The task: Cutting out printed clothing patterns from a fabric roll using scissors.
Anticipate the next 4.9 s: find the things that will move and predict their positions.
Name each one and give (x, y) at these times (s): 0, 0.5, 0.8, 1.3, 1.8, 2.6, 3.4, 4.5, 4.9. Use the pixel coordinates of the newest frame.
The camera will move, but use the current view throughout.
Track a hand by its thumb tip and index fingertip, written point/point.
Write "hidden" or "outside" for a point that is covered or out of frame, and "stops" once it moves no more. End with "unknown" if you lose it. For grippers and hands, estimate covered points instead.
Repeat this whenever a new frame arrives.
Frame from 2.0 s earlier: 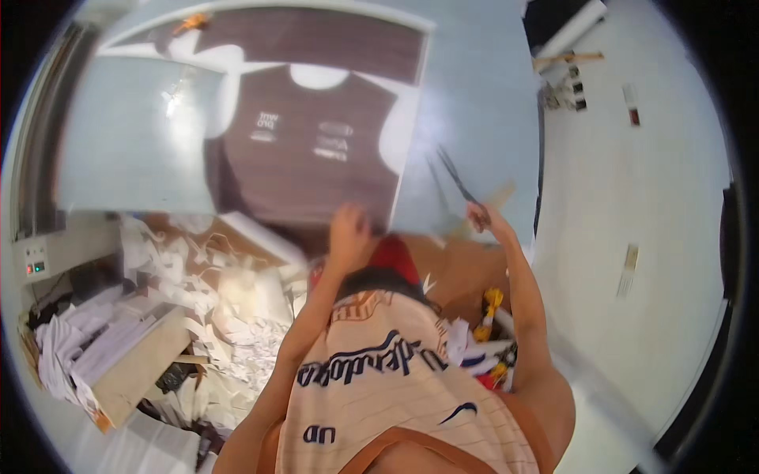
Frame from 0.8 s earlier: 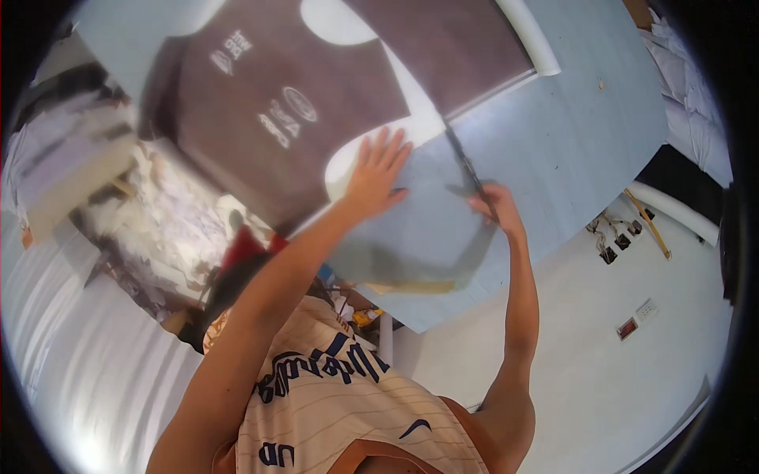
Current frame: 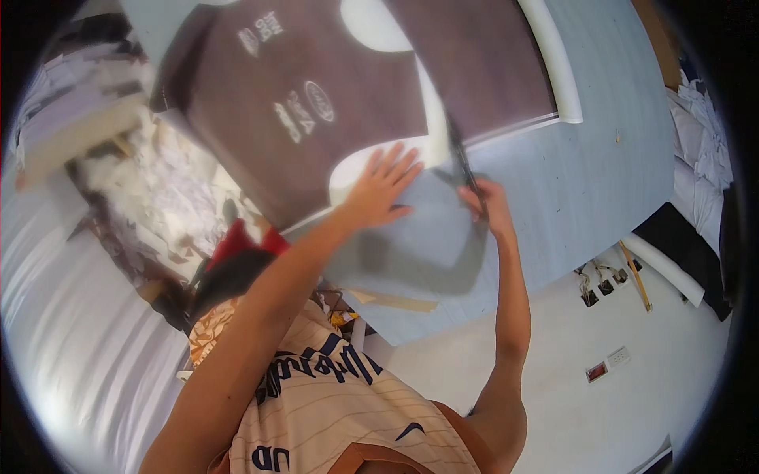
large black scissors: (466, 168) (444, 131) (425, 119) (399, 88) (366, 46) outside outside (352, 163) (367, 166)
brown printed jersey panel: (282, 85) (282, 85) (282, 85) (282, 85) (282, 85) (282, 85) (282, 85) (279, 77) (310, 82)
right hand: (458, 189)/(470, 201) (436, 154)/(444, 165) (417, 141)/(434, 156) (390, 109)/(410, 124) (351, 62)/(376, 75) (314, 5)/(340, 18) outside (319, 188)/(332, 190) (330, 185)/(352, 192)

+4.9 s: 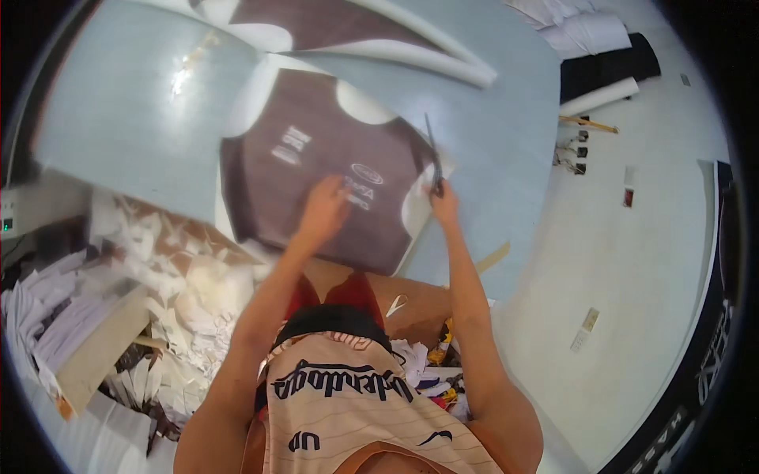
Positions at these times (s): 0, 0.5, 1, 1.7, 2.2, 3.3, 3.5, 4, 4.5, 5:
large black scissors: (435, 164) (454, 169) (467, 201) (467, 206) (462, 205) (455, 190) (454, 185) (443, 169) (431, 152) (428, 146)
brown printed jersey panel: (318, 175) (305, 172) (278, 180) (284, 181) (279, 179) (285, 187) (286, 186) (281, 182) stops
left hand: (345, 204)/(347, 185) (413, 206)/(420, 181) (430, 177)/(441, 145) (436, 190)/(436, 196) (426, 174)/(432, 177) stops
right hand: (425, 186)/(435, 185) (447, 189)/(456, 196) (475, 223)/(482, 228) (467, 223)/(479, 228) (463, 221)/(469, 227) (456, 205)/(465, 211) (456, 200)/(465, 206) (444, 181)/(453, 188) (427, 161)/(438, 167) (422, 160)/(426, 160)

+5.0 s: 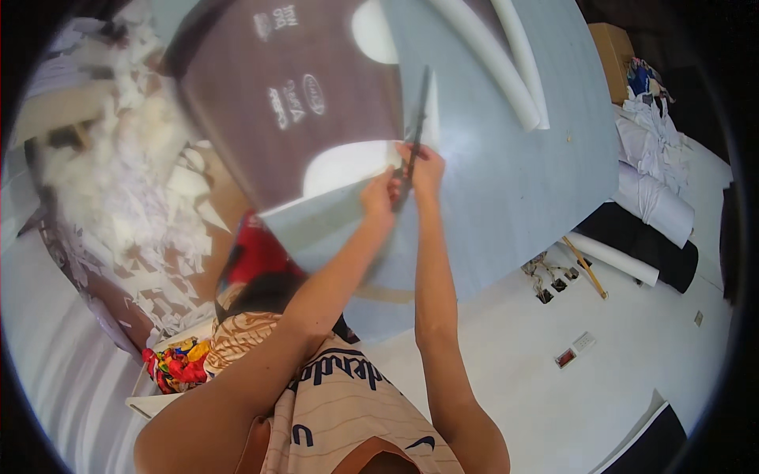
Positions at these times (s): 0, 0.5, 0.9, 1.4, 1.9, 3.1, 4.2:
large black scissors: (417, 136) (439, 103) (405, 43) outside outside (476, 32) (415, 244)
brown printed jersey panel: (275, 71) (285, 80) (262, 67) (276, 75) (288, 85) (278, 82) (341, 93)
left hand: (390, 167)/(390, 173) (401, 175)/(404, 181) (370, 170)/(375, 175) (367, 164)/(373, 170) (367, 166)/(371, 169) (337, 191)/(350, 191) (257, 210)/(258, 201)
right hand: (398, 144)/(404, 149) (412, 118)/(418, 121) (395, 63)/(402, 70) outside outside (437, 46)/(454, 57) (407, 231)/(408, 235)

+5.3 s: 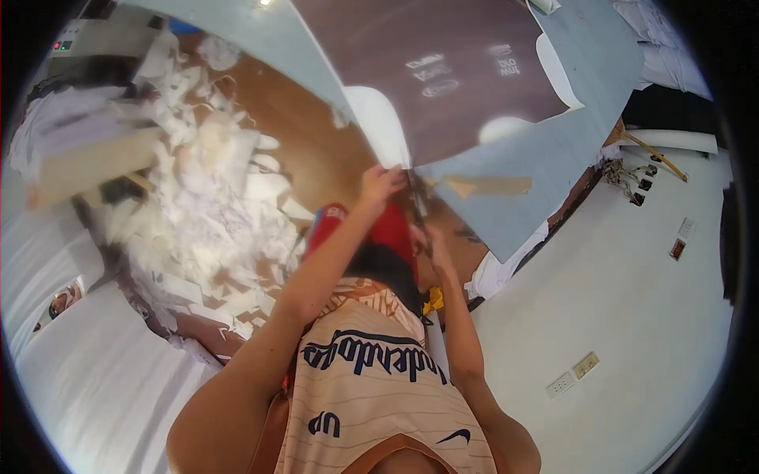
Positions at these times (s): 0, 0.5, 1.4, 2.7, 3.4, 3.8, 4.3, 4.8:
large black scissors: (419, 211) (414, 206) (401, 130) (383, 101) (372, 115) (356, 117) stops
brown printed jersey panel: (451, 53) (440, 48) (420, 29) (401, 15) (398, 8) (388, 3) outside outside
curved white offcut: (379, 124) (374, 124) (366, 124) (361, 144) (295, 135) hidden hidden hidden
left hand: (398, 166)/(401, 164) (395, 165)/(397, 165) (385, 169)/(388, 168) (372, 187)/(370, 190) (315, 79)/(312, 85) (330, 82)/(332, 87) stops
right hand: (413, 227)/(413, 236) (409, 220)/(418, 236) (406, 146)/(421, 157) (400, 115)/(422, 116) (378, 135)/(399, 150) (367, 134)/(369, 151) (351, 131)/(362, 146) (364, 133)/(359, 146)

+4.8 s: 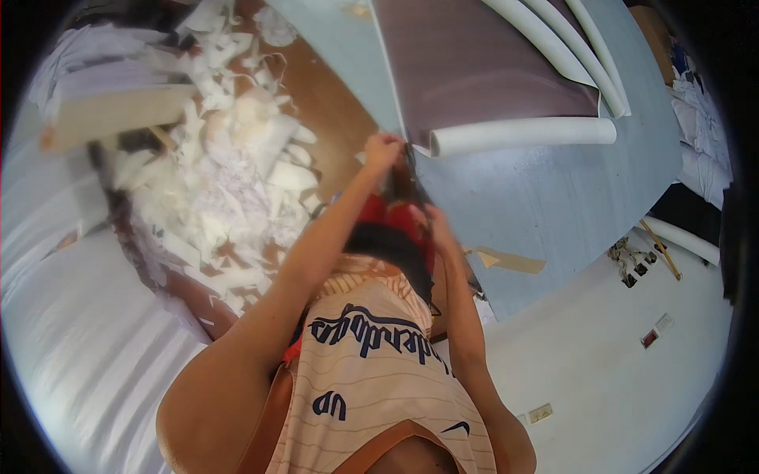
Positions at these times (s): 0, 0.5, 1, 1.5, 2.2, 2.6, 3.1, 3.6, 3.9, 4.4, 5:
large black scissors: (416, 184) (416, 183) (413, 180) (409, 172) (405, 168) (409, 162) (407, 141) (402, 122) (399, 111) (394, 104) (386, 89)
brown printed jersey panel: (486, 65) (488, 64) (487, 63) (483, 57) (485, 54) (486, 61) (483, 61) (480, 56) (476, 45) (457, 35) (451, 36)
thin white edge strip: hidden hidden hidden hidden hidden hidden (397, 103) (388, 91) (384, 85) (372, 79) (368, 74)
left hand: (402, 141)/(403, 142) (401, 139)/(400, 139) (399, 139)/(400, 140) (397, 127)/(396, 129) (392, 123)/(391, 125) (392, 128)/(393, 129) (395, 133)/(395, 135) (387, 135)/(387, 136) (384, 137)/(383, 139) (383, 143)/(383, 144) (382, 149)/(382, 150)
right hand: (423, 205)/(415, 215) (423, 205)/(412, 213) (422, 201)/(411, 209) (409, 194)/(410, 206) (399, 188)/(406, 203) (400, 180)/(408, 193) (398, 158)/(403, 171) (390, 134)/(398, 148) (384, 123)/(396, 138) (378, 113)/(398, 128) (369, 97)/(391, 113)

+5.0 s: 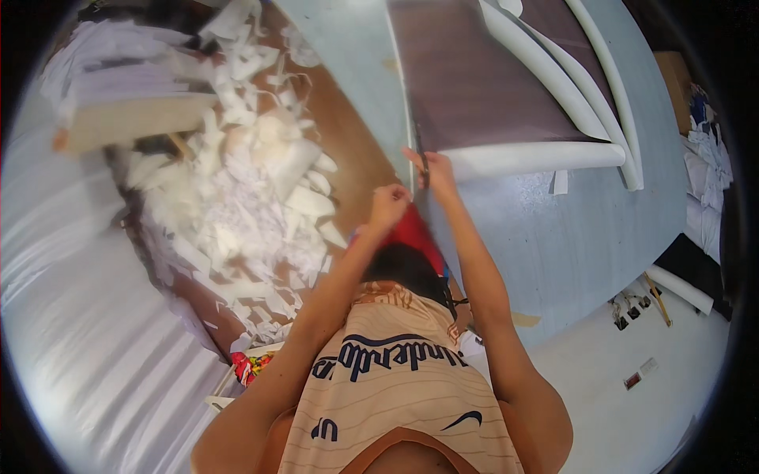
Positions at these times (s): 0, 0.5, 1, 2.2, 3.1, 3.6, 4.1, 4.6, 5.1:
large black scissors: (421, 145) (411, 121) (404, 88) (423, 56) (450, 335) (489, 297) (503, 271) (480, 230) (548, 313)
brown printed jersey panel: (489, 92) (481, 96) (477, 87) (492, 88) (510, 148) (450, 95) (462, 142) (523, 186) (532, 205)
thin white edge strip: (409, 136) (407, 140) (401, 121) (366, 66) (366, 66) hidden hidden hidden hidden
left hand: (408, 195)/(407, 195) (407, 200)/(406, 200) (401, 198)/(400, 200) (276, 211)/(273, 202) (398, 55)/(410, 28) (422, 67)/(418, 30) (438, 117)/(488, 107) (490, 193)/(512, 173) (430, 178)/(444, 146)
right hand: (404, 151)/(422, 168) (394, 119)/(409, 134) (388, 87)/(404, 103) (400, 77)/(411, 91) (442, 312)/(426, 318) (469, 284)/(461, 292) (475, 274)/(481, 276) (459, 249)/(475, 249) (525, 307)/(530, 310)

